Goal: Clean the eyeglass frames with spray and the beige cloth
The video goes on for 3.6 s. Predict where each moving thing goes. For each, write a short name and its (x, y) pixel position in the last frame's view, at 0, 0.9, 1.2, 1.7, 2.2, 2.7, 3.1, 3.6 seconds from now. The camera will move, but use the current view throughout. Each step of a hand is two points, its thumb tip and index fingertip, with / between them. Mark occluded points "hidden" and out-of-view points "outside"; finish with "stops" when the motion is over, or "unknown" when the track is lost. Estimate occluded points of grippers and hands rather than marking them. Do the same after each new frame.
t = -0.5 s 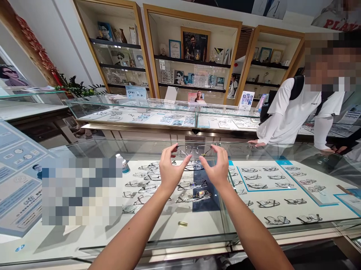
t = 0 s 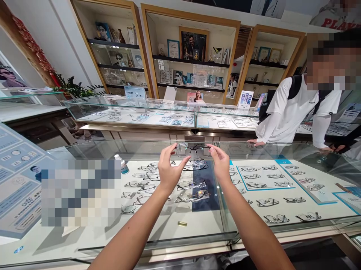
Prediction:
black thin-rimmed eyeglasses: (193, 149) (195, 154) (194, 157) (193, 159) (195, 154) (192, 158) (197, 169) (200, 171)
left hand: (189, 156)/(177, 145) (191, 158)/(182, 144) (195, 162)/(190, 147) (194, 162)/(192, 147) (197, 161)/(197, 162) (191, 159)/(191, 162) (194, 172)/(193, 176) (194, 174)/(194, 175)
right hand: (212, 148)/(207, 146) (209, 151)/(205, 150) (201, 156)/(200, 159) (199, 160)/(199, 162) (199, 157)/(198, 158) (207, 154)/(204, 157) (213, 154)/(211, 155) (209, 168)/(209, 168)

